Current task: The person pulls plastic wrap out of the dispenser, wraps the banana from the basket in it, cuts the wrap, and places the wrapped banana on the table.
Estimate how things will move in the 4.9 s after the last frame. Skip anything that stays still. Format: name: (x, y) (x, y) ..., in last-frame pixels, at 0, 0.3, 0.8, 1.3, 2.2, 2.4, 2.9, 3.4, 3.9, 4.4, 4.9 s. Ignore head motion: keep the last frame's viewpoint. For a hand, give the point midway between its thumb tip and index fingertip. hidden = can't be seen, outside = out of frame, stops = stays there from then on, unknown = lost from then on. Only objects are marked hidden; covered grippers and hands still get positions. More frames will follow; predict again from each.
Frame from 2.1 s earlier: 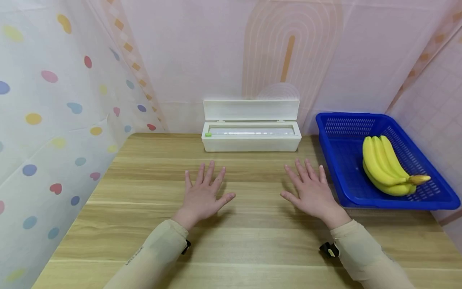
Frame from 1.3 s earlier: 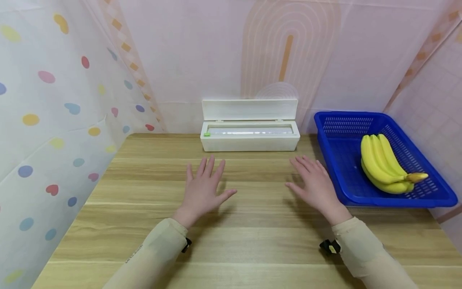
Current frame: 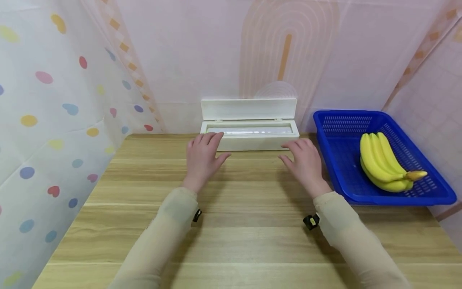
left hand: (216, 144) (217, 140) (216, 135) (213, 135) (211, 131) (211, 132) (210, 134) (209, 134) (207, 135) (205, 137) (203, 138)
right hand: (270, 150) (270, 143) (272, 136) (276, 132) (277, 129) (275, 129) stops

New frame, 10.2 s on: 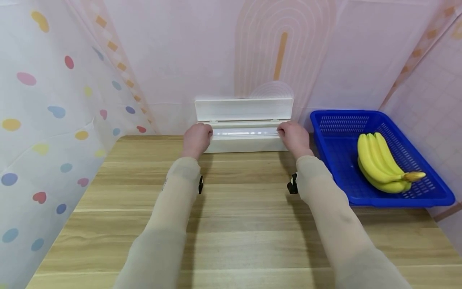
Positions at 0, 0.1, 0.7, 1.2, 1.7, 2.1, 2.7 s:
clear plastic wrap: (246, 132) (246, 132) (246, 131) (246, 129) (246, 126) (246, 124) (247, 120)
left hand: (201, 134) (201, 134) (201, 132) (201, 128) (199, 122) (197, 118) (196, 111)
right hand: (268, 132) (268, 131) (269, 130) (269, 125) (271, 120) (273, 116) (277, 110)

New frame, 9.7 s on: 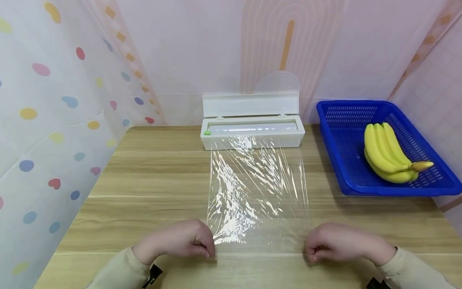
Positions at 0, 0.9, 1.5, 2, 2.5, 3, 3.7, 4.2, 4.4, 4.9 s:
left hand: (201, 257) (202, 262) (203, 260) (204, 259) (205, 260) (205, 259) (211, 239) (212, 216) (211, 219) (208, 221)
right hand: (302, 259) (302, 261) (300, 259) (301, 255) (302, 235) (334, 188) (345, 178) (356, 168) (367, 158) (394, 151)

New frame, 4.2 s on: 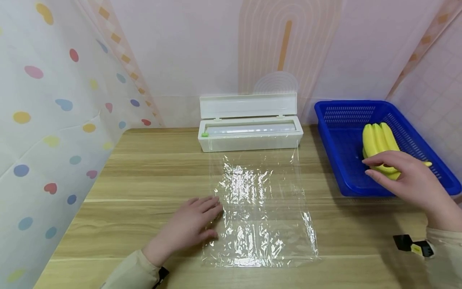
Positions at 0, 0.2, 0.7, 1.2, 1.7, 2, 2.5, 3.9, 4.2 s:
bunch of yellow bananas: (381, 144) (381, 144) (381, 144) (381, 144) (387, 156) (387, 156) (388, 156) (368, 126) (347, 125)
right hand: (355, 169) (366, 158) (393, 151) (404, 158) (405, 160) (404, 162) (406, 163) (393, 137) (378, 136)

